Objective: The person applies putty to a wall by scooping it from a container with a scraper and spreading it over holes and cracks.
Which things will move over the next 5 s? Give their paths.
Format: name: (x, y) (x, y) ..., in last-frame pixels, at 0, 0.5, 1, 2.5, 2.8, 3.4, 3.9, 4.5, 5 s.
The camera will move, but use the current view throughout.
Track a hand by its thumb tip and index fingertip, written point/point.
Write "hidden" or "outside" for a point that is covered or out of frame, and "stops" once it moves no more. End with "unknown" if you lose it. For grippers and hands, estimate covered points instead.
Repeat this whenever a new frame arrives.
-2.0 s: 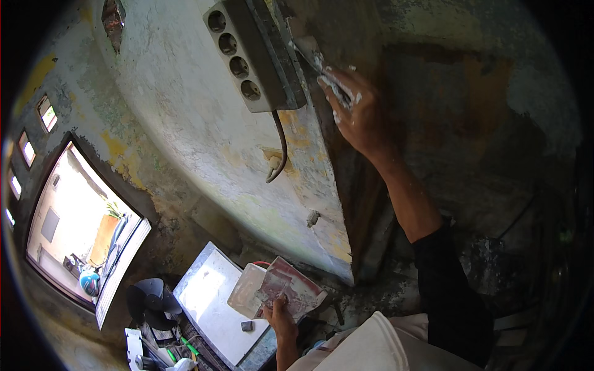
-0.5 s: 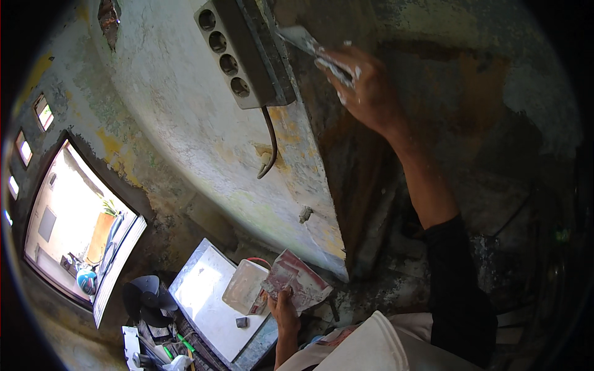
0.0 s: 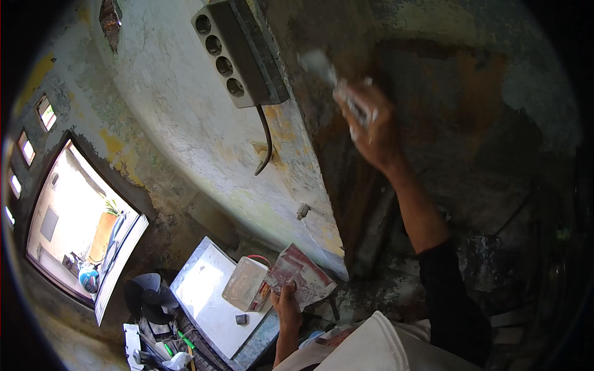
small metal putty knife: (336, 83) (341, 129) (319, 75) (277, 261) (357, 79) (317, 26) (335, 12) (304, 10) (329, 42)
wide red plastic scraper: (301, 276) (297, 279) (300, 282) (256, 283) (264, 283) (291, 278) (289, 276) (292, 268) (285, 266)
left hand: (289, 286)/(285, 279) (286, 287)/(282, 280) (289, 290)/(285, 281) (245, 297)/(247, 288) (249, 293)/(256, 286) (280, 291)/(282, 283) (276, 287)/(279, 280) (280, 281)/(283, 275) (268, 274)/(275, 268)
right hand: (338, 103)/(338, 87) (344, 139)/(343, 124) (323, 95)/(320, 76) (284, 273)/(280, 257) (369, 109)/(355, 83) (353, 36)/(322, 26) (375, 22)/(345, 12) (345, 24)/(305, 14) (357, 73)/(324, 51)

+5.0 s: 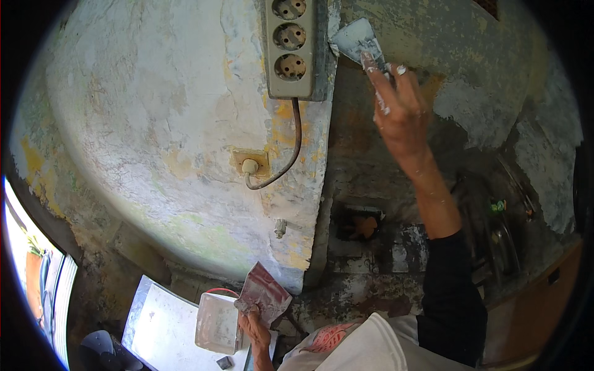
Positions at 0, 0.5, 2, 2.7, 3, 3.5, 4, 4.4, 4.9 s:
small metal putty knife: (369, 54) (354, 93) (360, 79) (393, 74) (368, 65) (365, 52) (362, 47) (366, 36) (362, 87)
left hand: (251, 308)/(253, 300) (252, 309)/(252, 298) (249, 314)/(250, 305) (253, 310)/(253, 302) (253, 310)/(254, 301) (260, 314)/(256, 307) (264, 308)/(263, 299) (258, 311)/(260, 303) (248, 314)/(248, 307)
right hand: (382, 87)/(369, 61) (351, 124)/(353, 100) (370, 76)/(365, 64) (403, 89)/(398, 74) (376, 93)/(376, 72) (380, 80)/(373, 63) (396, 70)/(374, 56) (397, 64)/(376, 45) (393, 113)/(371, 93)

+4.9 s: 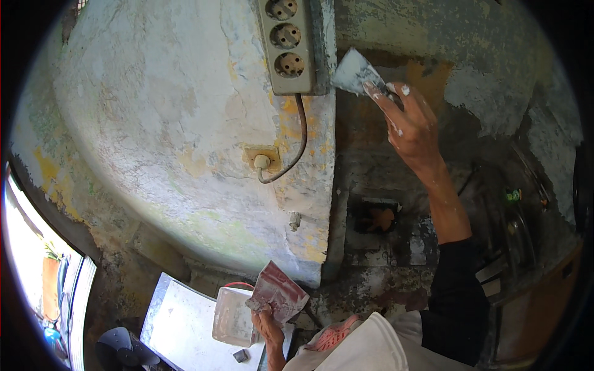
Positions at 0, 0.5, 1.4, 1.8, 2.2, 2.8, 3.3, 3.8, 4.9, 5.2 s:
small metal putty knife: (368, 80) (364, 34) (407, 26) (292, 290) (239, 316) (254, 327) stops
wide red plastic scraper: (278, 293) (278, 295) (284, 303) outside (220, 361) (273, 296) (362, 31) (344, 106) (375, 43) (373, 42)
left hand: (265, 307)/(266, 300) (264, 306)/(265, 296) (276, 321)/(274, 314) outside outside/(220, 370) (302, 321)/(277, 305) (318, 291)/(299, 280) (314, 289)/(294, 283) (308, 278)/(292, 269) (307, 276)/(293, 266)
right hand: (400, 104)/(376, 86) (406, 48)/(379, 35) (430, 59)/(412, 41) (302, 285)/(299, 283) (246, 312)/(238, 311) (289, 313)/(281, 294) (373, 62)/(376, 42) (354, 114)/(347, 98) (392, 60)/(374, 54) (389, 53)/(369, 51)

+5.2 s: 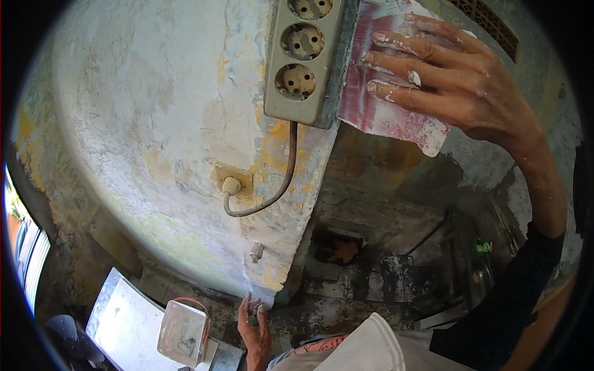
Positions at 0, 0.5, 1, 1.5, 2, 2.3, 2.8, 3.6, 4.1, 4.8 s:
wide red plastic scraper: (397, 76) (428, 81) (403, 53) (399, 73) (448, 54) (428, 43) (414, 97) (383, 64) (340, 133) (321, 243)
left hand: (260, 308)/(246, 295) (265, 311)/(252, 297) (259, 318)/(244, 304) (253, 325)/(237, 310) (245, 323)/(229, 309) (239, 324)/(223, 310) (226, 334)/(212, 319) (217, 342)/(198, 329) (228, 336)/(208, 325) (250, 341)/(228, 332)
right hand: (412, 93)/(390, 85) (450, 97)/(428, 82) (420, 59)/(397, 47) (407, 87)/(397, 77) (475, 80)/(453, 52) (451, 61)/(421, 27) (417, 114)/(404, 85) (381, 90)/(384, 69) (342, 147)/(345, 127) (333, 250)/(332, 237)

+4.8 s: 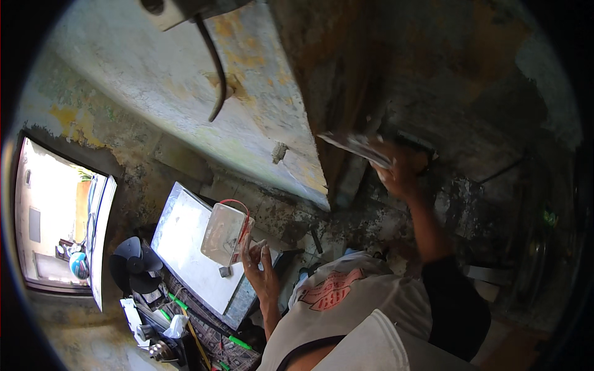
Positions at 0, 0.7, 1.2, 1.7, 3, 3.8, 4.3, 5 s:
wide red plastic scraper: (357, 148) (364, 162) hidden hidden hidden hidden hidden hidden
left hand: (268, 247)/(251, 235) (298, 247)/(282, 230) (297, 241)/(278, 227) (287, 234)/(270, 221) (284, 239)/(268, 224) (297, 222)/(281, 208) (302, 231)/(286, 218) (271, 250)/(260, 229)
right hand: (373, 159)/(371, 143) (378, 169)/(371, 156) unknown

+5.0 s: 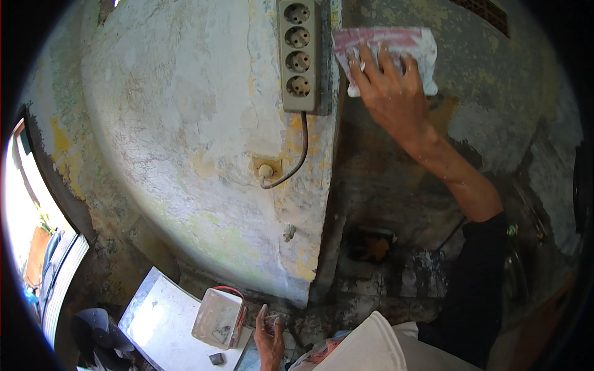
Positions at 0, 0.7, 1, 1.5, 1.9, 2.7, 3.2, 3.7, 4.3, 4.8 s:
wide red plastic scraper: (386, 58) (388, 107) (387, 36) (397, 26) (405, 92) (391, 57) (371, 23) (363, 97) (364, 142) (363, 76)
left hand: (279, 322)/(264, 306) (259, 331)/(246, 316) (262, 327)/(251, 311) (262, 330)/(250, 314) (258, 331)/(246, 315) (263, 325)/(251, 310) (257, 322)/(241, 310) (278, 316)/(256, 309) (298, 308)/(279, 300) (303, 311)/(283, 302)
right hand: (369, 74)/(360, 55) (379, 119)/(361, 103) (381, 54)/(364, 40) (384, 49)/(368, 32) (392, 110)/(375, 93) (379, 84)/(363, 70) (366, 36)/(369, 19) (362, 117)/(364, 99) (367, 165)/(358, 152) (383, 87)/(370, 75)

